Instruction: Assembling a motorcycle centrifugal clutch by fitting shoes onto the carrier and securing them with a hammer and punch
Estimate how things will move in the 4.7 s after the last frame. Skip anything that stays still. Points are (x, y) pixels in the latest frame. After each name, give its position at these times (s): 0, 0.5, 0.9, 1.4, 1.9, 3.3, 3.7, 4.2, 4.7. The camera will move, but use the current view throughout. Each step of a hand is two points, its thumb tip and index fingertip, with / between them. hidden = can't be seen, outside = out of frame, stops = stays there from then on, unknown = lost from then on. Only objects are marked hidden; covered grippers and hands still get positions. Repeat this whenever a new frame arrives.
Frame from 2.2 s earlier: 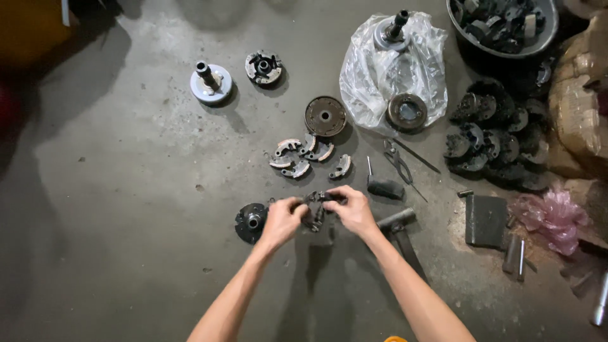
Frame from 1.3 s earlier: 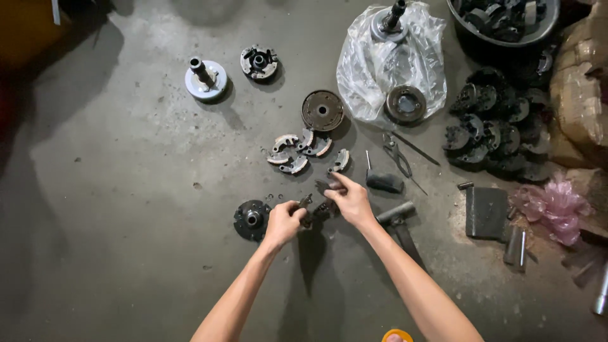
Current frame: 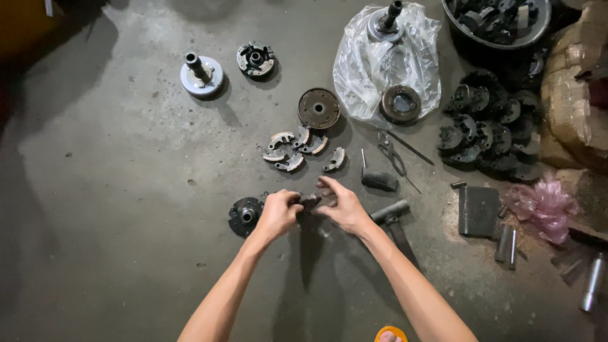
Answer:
spring-linked clutch shoe set: (310, 202) (311, 207) (315, 198) (311, 194) (305, 197) (298, 199) stops
thin metal hook rod: (405, 178) (405, 178) (405, 178) (405, 178) (405, 178) hidden (311, 211) (303, 206) (302, 207)
left hand: (301, 205)/(299, 201) (302, 209)/(302, 205) (309, 200)/(306, 198) (300, 196)/(296, 189) (294, 203)/(283, 195) (291, 207)/(288, 205) (292, 206)/(289, 205) (288, 206)/(287, 207) (286, 202)/(286, 212)
right hand: (318, 210)/(319, 179) (319, 203)/(319, 191) (323, 200)/(325, 189) (317, 196)/(322, 187) (315, 201)/(315, 200) (354, 192)/(352, 185) (321, 217)/(314, 213) (313, 218)/(300, 203) (309, 218)/(301, 202)

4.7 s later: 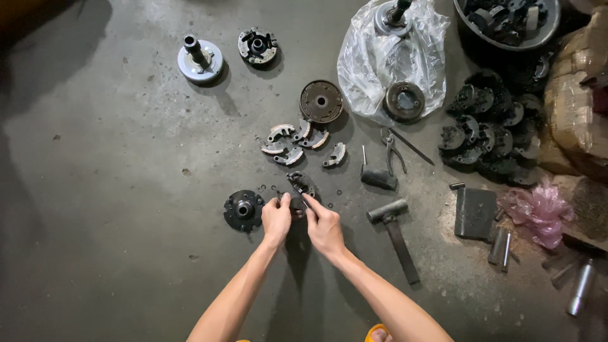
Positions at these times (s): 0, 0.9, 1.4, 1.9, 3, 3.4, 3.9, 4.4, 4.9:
spring-linked clutch shoe set: (297, 193) (300, 187) (308, 188) (310, 191) (352, 208) (371, 197) (375, 197) (377, 200) (380, 204)
thin metal hook rod: (306, 201) (308, 201) (321, 202) hidden hidden hidden hidden hidden hidden
left hand: (288, 194)/(287, 205) (292, 188)/(292, 193) (296, 192)/(294, 199) (303, 186)/(305, 183) (286, 192)/(287, 191) (322, 199)/(325, 200) (309, 185)/(311, 184) (330, 185)/(331, 187) (343, 186)/(343, 185)
right hand: (312, 213)/(304, 196) (312, 210)/(310, 198) (321, 205)/(320, 203) (326, 178)/(325, 195) (360, 209)/(362, 195) (378, 198)/(383, 184) (382, 198)/(388, 185) (385, 203)/(391, 189) (391, 206)/(395, 195)

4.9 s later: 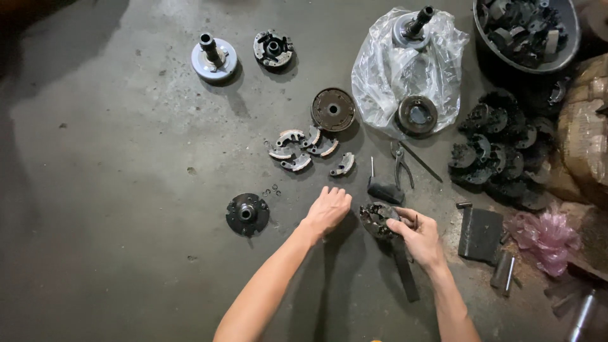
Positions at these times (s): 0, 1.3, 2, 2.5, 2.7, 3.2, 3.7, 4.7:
spring-linked clutch shoe set: (380, 220) (318, 203) (315, 208) (314, 207) (314, 207) (315, 206) (314, 206) (314, 220)
thin metal hook rod: hidden hidden (352, 207) (324, 228) (323, 226) (324, 224) (323, 224) (326, 211)
left hand: (342, 202)/(342, 201) (316, 206)/(307, 205) (296, 212)/(291, 209) (298, 216)/(292, 212) (302, 214)/(294, 214) (302, 211)/(297, 211) (302, 206)/(297, 208) (302, 210)/(299, 200)
right hand: (390, 223)/(394, 211) (335, 212)/(333, 207) (352, 215)/(349, 206) (331, 234)/(328, 233) (328, 230)/(327, 232) (328, 232)/(326, 231) (328, 231)/(324, 229) (334, 218)/(332, 215)

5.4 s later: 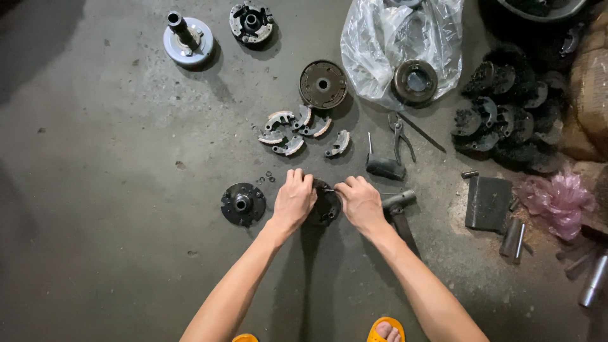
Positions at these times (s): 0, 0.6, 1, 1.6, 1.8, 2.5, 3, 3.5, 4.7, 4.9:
thin metal hook rod: (334, 191) (334, 203) hidden hidden hidden (327, 175) (355, 186) (357, 184) (335, 206) (334, 209)
left hand: (311, 193)/(307, 184) (317, 208)/(316, 196) (322, 205)/(314, 200) (324, 212)/(317, 203) (317, 209)/(308, 201) (303, 179)/(299, 166) (304, 190)/(303, 162) (302, 191)/(303, 166) (296, 184)/(289, 180) (300, 184)/(293, 180)
right hand: (337, 191)/(336, 191) (337, 207)/(339, 201) (331, 200)/(333, 199) (329, 201)/(332, 193) (326, 201)/(329, 196) (340, 180)/(333, 175) (330, 189)/(324, 187) (327, 189)/(325, 188) (311, 192)/(309, 189) (309, 192)/(309, 193)

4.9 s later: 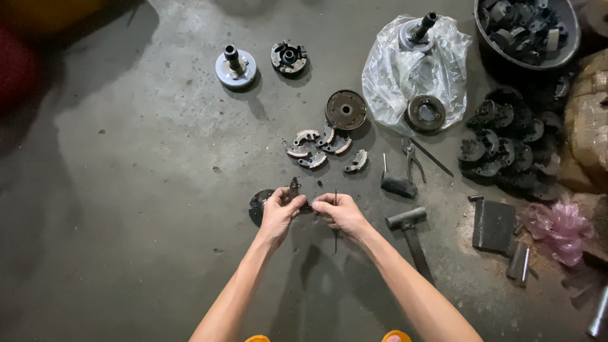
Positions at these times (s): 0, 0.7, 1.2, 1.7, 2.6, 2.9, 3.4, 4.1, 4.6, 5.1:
thin metal hook rod: (335, 221) hidden hidden hidden (363, 232) (359, 227) hidden hidden hidden hidden
single dark clutch shoe: (296, 194) (305, 216) (303, 215) hidden hidden hidden (287, 219) stops
small dark clutch spring: (309, 204) (315, 177) stops
left hand: (305, 197)/(298, 193) (305, 222)/(302, 217) (302, 223)/(300, 215) (322, 206)/(326, 207) (327, 213)/(321, 200) (326, 212)/(319, 199) (319, 218)/(326, 193) (325, 218)/(325, 218) (324, 215)/(318, 212) (314, 204)/(320, 190)
right hand: (314, 204)/(313, 205) (335, 186)/(334, 182) (338, 206)/(348, 203) (336, 211)/(343, 200) (333, 213)/(340, 208) (333, 221)/(340, 206) (336, 224)/(337, 205) (339, 217)/(339, 204) (345, 213)/(344, 202) (334, 226)/(339, 230)

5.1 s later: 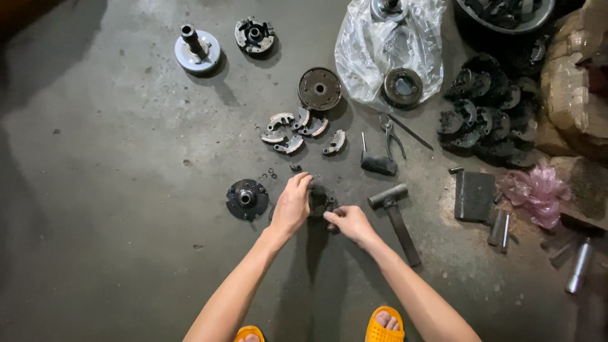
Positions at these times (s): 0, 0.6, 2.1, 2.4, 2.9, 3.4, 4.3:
left hand: (306, 196)/(311, 180) (303, 211)/(304, 204) (301, 203)/(296, 201) (305, 208)/(297, 201) (317, 199)/(327, 187) (319, 215)/(312, 209) (319, 228)/(306, 218)
right hand: (328, 216)/(334, 218) (343, 218)/(339, 214) (342, 221)/(339, 218) (337, 216)/(335, 213) (335, 218)/(335, 215) (331, 215)/(332, 214) (326, 216)/(330, 210)

